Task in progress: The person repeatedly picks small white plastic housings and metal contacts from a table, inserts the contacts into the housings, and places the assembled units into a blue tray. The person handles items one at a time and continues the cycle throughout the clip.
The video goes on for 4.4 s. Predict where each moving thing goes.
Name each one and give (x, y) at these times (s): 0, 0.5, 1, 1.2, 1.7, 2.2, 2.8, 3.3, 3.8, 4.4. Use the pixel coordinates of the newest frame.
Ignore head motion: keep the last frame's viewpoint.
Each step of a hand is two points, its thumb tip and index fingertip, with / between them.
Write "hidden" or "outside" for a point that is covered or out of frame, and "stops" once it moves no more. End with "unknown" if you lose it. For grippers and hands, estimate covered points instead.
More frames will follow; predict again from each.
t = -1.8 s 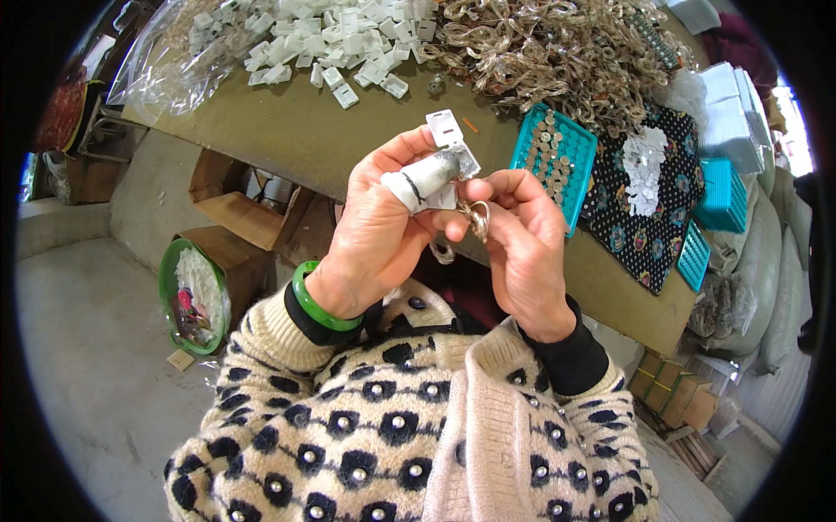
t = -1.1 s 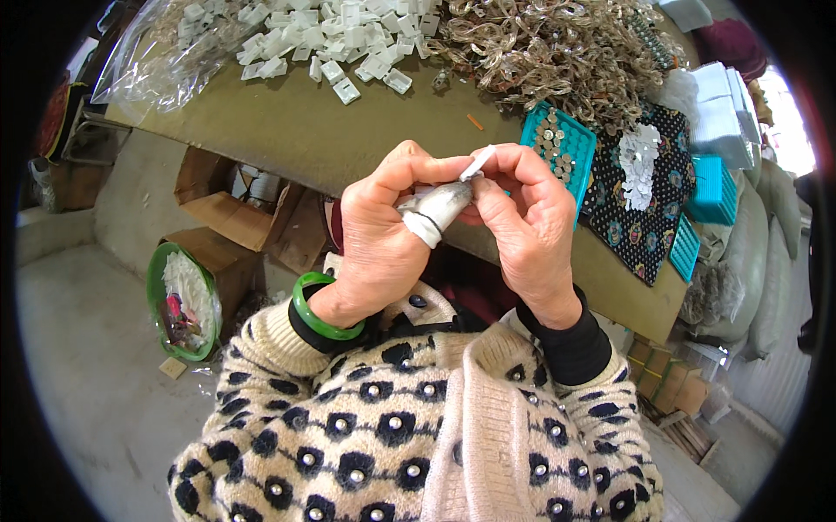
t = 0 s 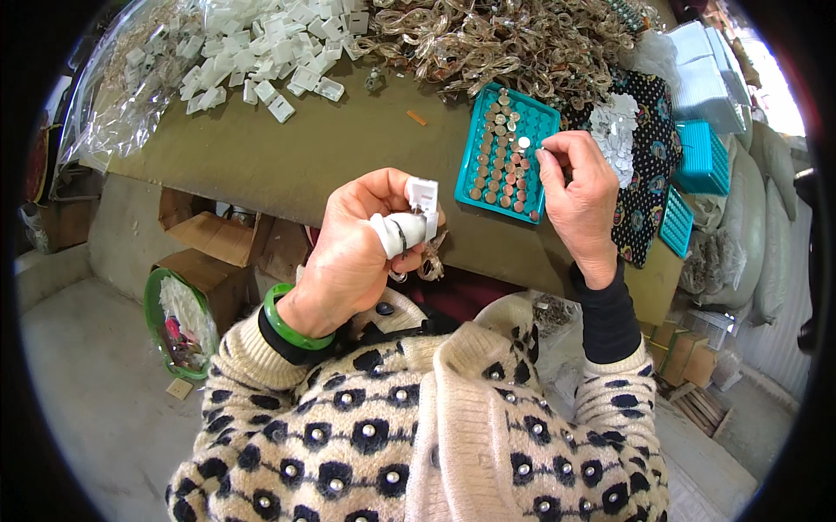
white hinged plastic housing: (422, 209) (447, 178) (454, 174) (453, 176) (452, 178) (468, 184) (485, 193) (479, 193) (461, 191) (469, 173)
coiled wire with metal contact: (431, 261) (453, 244) (457, 237) (456, 242) (454, 244) (468, 255) (475, 263) (471, 264) (459, 273) (487, 240)
white housing with attached wire coil: (398, 271) (408, 256) hidden hidden hidden (412, 265) (425, 268) (422, 271) (427, 274) (451, 249)
small stack of button cells: hidden (522, 142) (461, 192) (453, 194) (449, 196) (463, 200) (476, 209) hidden hidden (469, 191)
silver button cell: hidden hidden hidden hidden hidden hidden hidden hidden (524, 145) (523, 167)
left hand: (426, 216)/(427, 202) (434, 202)/(444, 166) (444, 202)/(448, 165) (447, 203)/(450, 170) (438, 203)/(447, 171) (449, 206)/(458, 184) (462, 210)/(472, 190) (459, 212)/(469, 191) (440, 197)/(458, 187) (436, 181)/(459, 165)
right hand: (541, 155)/(549, 149) (528, 149)/(531, 143) (475, 192)/(475, 180) (469, 196)/(461, 181) (465, 199)/(466, 186) (480, 205)/(478, 192) (499, 219)/(496, 206) (492, 220)/(485, 210) (529, 156)/(529, 143) (530, 170)/(532, 164)

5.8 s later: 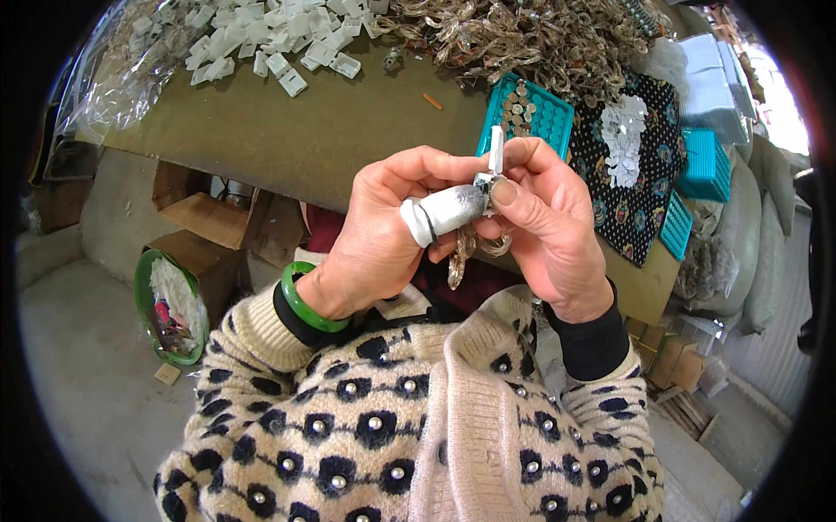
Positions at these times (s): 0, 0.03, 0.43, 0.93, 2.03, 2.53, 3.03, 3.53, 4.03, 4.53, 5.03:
white hinged plastic housing: (492, 170) (491, 170) (488, 169) (498, 184) (457, 176) (485, 194) (493, 198) (475, 199) (472, 206) (478, 203) (297, 19)
coiled wire with metal contact: (492, 241) (492, 242) (492, 246) (497, 251) (493, 219) (491, 235) (494, 237) (470, 248) (469, 250) (469, 250) hidden
white housing with attached wire coil: (458, 260) (457, 260) (443, 267) (451, 273) (450, 251) (461, 261) (469, 262) (439, 266) (438, 278) (443, 275) hidden
small plastic insulating tab: hidden hidden hidden hidden hidden (602, 179) (593, 182) (494, 184) (475, 189) hidden hidden
left hand: (460, 184)/(479, 166) (460, 185)/(478, 168) (455, 178)/(469, 165) (470, 192)/(481, 175) (426, 172)/(447, 150) (454, 185)/(475, 167) (459, 185)/(483, 164) (445, 180)/(470, 165) (450, 188)/(469, 173) (458, 188)/(474, 186) (301, 12)/outside
right hand: (506, 185)/(503, 162) (504, 183)/(498, 159) (506, 151)/(489, 122) (511, 168)/(518, 152) (602, 174)/(604, 162) (602, 186)/(609, 182) (591, 187)/(594, 183) (513, 192)/(510, 183) (492, 200)/(489, 190) (501, 206)/(505, 199) (520, 207)/(528, 203)

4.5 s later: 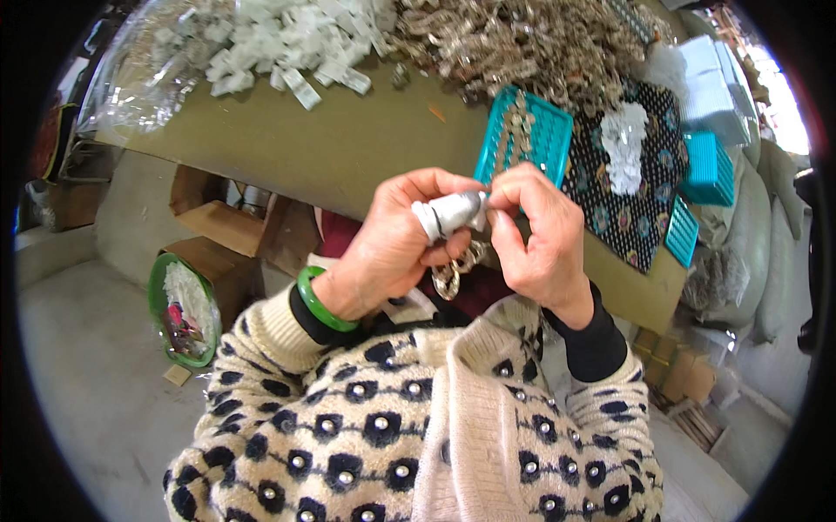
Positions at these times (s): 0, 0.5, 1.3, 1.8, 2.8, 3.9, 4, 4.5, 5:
white hinged plastic housing: (479, 209) (310, 39) hidden hidden hidden hidden hidden hidden hidden
white hinged plastic housing: (355, 81) hidden hidden (443, 132) (402, 133) (397, 130) (401, 133) (403, 136) (423, 141)
coiled wire with metal contact: hidden hidden hidden hidden (424, 12) (499, 195) (497, 197) (497, 206) (474, 220)
left hand: (461, 195)/(475, 193) (314, 32)/(297, 15) (339, 95)/(370, 70) (427, 118)/(434, 94) (393, 149)/(392, 122) (421, 149)/(396, 126) (426, 152)/(399, 129) (419, 158)/(407, 148) (414, 166)/(426, 128)
right hand: (502, 211)/(505, 205) (520, 213)/(528, 209) (482, 221)/(489, 213) (458, 160)/(460, 130) outside (460, 175)/(468, 159) (465, 172)/(468, 162) (469, 171)/(474, 160) (470, 169)/(475, 161)

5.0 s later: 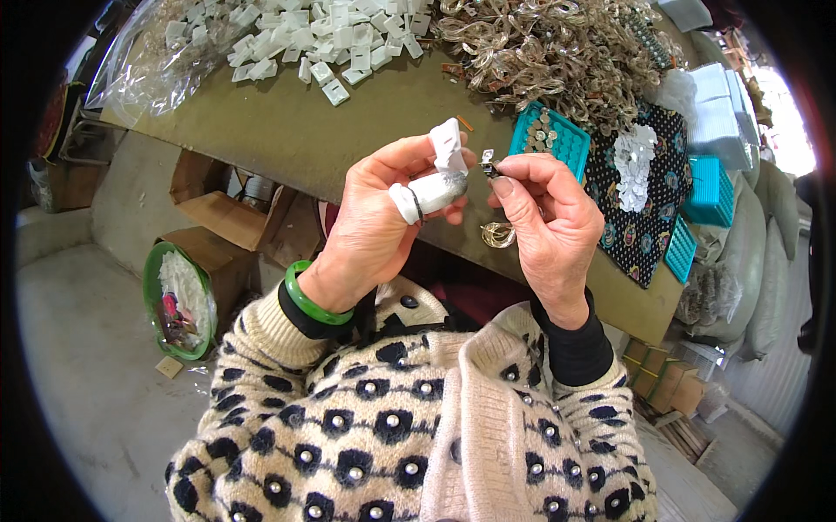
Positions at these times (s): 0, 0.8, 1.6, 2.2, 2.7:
white hinged plastic housing: (449, 149) (479, 159) (467, 155) (438, 140) (472, 177)
coiled wire with metal contact: (498, 231) (512, 246) (487, 223) (486, 238) (446, 245)
left hand: (447, 174)/(457, 137) (458, 190)/(468, 153) (465, 176)/(458, 151) (427, 152)/(441, 122) (437, 183)/(466, 164)
right hand: (497, 182)/(503, 174) (495, 188)/(496, 183) (498, 181)/(497, 176) (471, 183)/(484, 174) (565, 191)/(567, 178)

